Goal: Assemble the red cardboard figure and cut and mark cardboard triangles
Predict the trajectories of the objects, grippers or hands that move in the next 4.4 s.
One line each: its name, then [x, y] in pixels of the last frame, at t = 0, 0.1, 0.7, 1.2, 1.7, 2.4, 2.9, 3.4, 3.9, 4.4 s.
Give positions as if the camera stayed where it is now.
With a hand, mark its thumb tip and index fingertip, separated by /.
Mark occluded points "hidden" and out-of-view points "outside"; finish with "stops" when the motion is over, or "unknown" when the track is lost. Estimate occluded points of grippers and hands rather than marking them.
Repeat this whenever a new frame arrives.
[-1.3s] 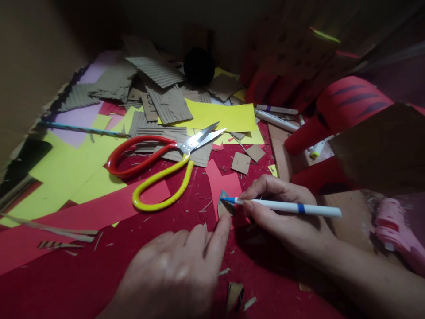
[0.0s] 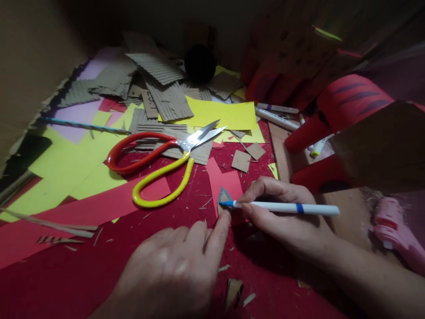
left hand: [228, 260]/[224, 212] [228, 260]/[224, 211] [227, 258]/[223, 211] [227, 257]/[224, 212] [223, 255]/[225, 210] [208, 245]/[219, 215] [224, 255]/[220, 214] [216, 251]/[219, 216] [227, 258]/[219, 214] [214, 249]/[221, 215]
right hand: [239, 210]/[245, 211] [240, 206]/[246, 208] [239, 206]/[247, 208] [240, 210]/[246, 210] [239, 204]/[248, 206] [239, 213]/[246, 212] [238, 211]/[244, 211] [238, 205]/[245, 206] [238, 207]/[243, 209] [239, 195]/[244, 198]

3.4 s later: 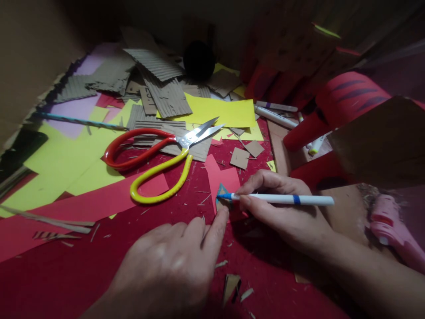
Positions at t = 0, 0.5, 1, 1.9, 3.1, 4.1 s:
white marker with blue tip: [278, 198] [275, 201] [278, 195] [280, 198] [289, 201] [278, 207]
left hand: [214, 247]/[217, 212] [225, 254]/[218, 210] [212, 245]/[219, 211] [207, 245]/[218, 212] [208, 253]/[227, 213] [210, 254]/[226, 213]
right hand: [236, 201]/[243, 202] [236, 203]/[241, 205] [237, 191]/[243, 195] [238, 196]/[245, 198] [241, 196]/[248, 194] [235, 213]/[242, 211]

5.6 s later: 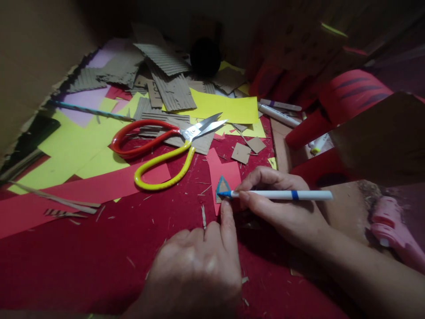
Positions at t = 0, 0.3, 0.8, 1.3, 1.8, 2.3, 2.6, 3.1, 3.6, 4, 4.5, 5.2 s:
white marker with blue tip: [276, 194] [278, 194] [286, 186] [299, 197] [295, 202] [280, 203] [278, 203] [287, 202] [284, 199] [284, 197] [280, 202] [282, 196]
left hand: [213, 241]/[226, 204] [212, 243]/[225, 208] [213, 246]/[228, 207] [216, 171]/[210, 182] [222, 180]/[219, 183] [223, 182]/[221, 182] stops
right hand: [234, 198]/[242, 199] [235, 199]/[243, 200] [245, 186]/[253, 190] [252, 192]/[259, 196] [248, 203]/[260, 203] [238, 204]/[242, 204] [240, 207]/[244, 208] [241, 208]/[249, 207] [239, 199]/[249, 200] [240, 201]/[248, 202] [239, 206]/[246, 206] [240, 195]/[248, 198]

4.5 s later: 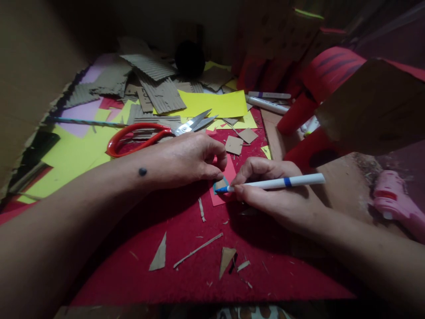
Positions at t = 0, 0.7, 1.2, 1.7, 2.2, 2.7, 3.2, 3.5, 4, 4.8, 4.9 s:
white marker with blue tip: [271, 184] [271, 177] [273, 176] [270, 179] [272, 181] [291, 173] [289, 171] [284, 170] [282, 169] [327, 171] [329, 174]
left hand: [219, 175]/[216, 175] [219, 174]/[218, 174] [219, 175]/[216, 175] [218, 174]/[216, 175] [219, 174]/[218, 174] [219, 174]/[216, 174] [213, 131]/[210, 135] [211, 154]/[207, 157] [212, 156]/[207, 162] [212, 150]/[205, 160] [211, 151]/[203, 161]
right hand: [233, 193]/[239, 192] [232, 182]/[240, 184] [233, 182]/[240, 183] [232, 186]/[239, 185] [234, 194]/[240, 191] [248, 177]/[256, 180] [246, 174]/[254, 177] [244, 175]/[250, 178] [242, 171]/[248, 175] [274, 151]/[275, 148] [275, 154]/[281, 151]

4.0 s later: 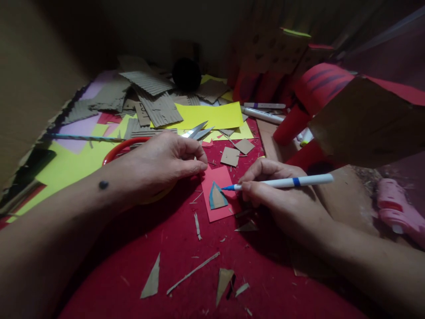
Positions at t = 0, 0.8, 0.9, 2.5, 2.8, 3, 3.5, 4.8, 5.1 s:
white marker with blue tip: [279, 183] [323, 187] [326, 191] [328, 193] [315, 195] [315, 194] [306, 193] [307, 196] [310, 196]
right hand: [238, 185]/[245, 189] [270, 166]/[270, 163] [271, 170]/[276, 166] [281, 189]/[284, 190] [274, 191]/[277, 188] [273, 191]/[276, 190] [266, 187]/[269, 190] [268, 192]/[269, 195] [271, 194]/[274, 196]

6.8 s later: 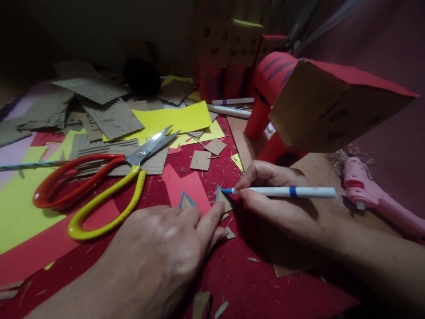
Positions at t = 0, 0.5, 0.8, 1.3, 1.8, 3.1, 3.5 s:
white marker with blue tip: [279, 191] [274, 189] [279, 191] [287, 192] [287, 191] [287, 192] [292, 193]
left hand: [220, 231]/[223, 202] [224, 229]/[225, 201] [221, 228]/[225, 200] [215, 229]/[224, 200] [212, 229]/[225, 201] [205, 234]/[226, 202] [208, 235]/[224, 203]
right hand: [243, 194]/[243, 198] [238, 191]/[238, 195] [243, 193]/[243, 198] [246, 198]/[250, 202] [247, 197]/[249, 200] [248, 201]/[251, 201] [253, 203]/[256, 205]

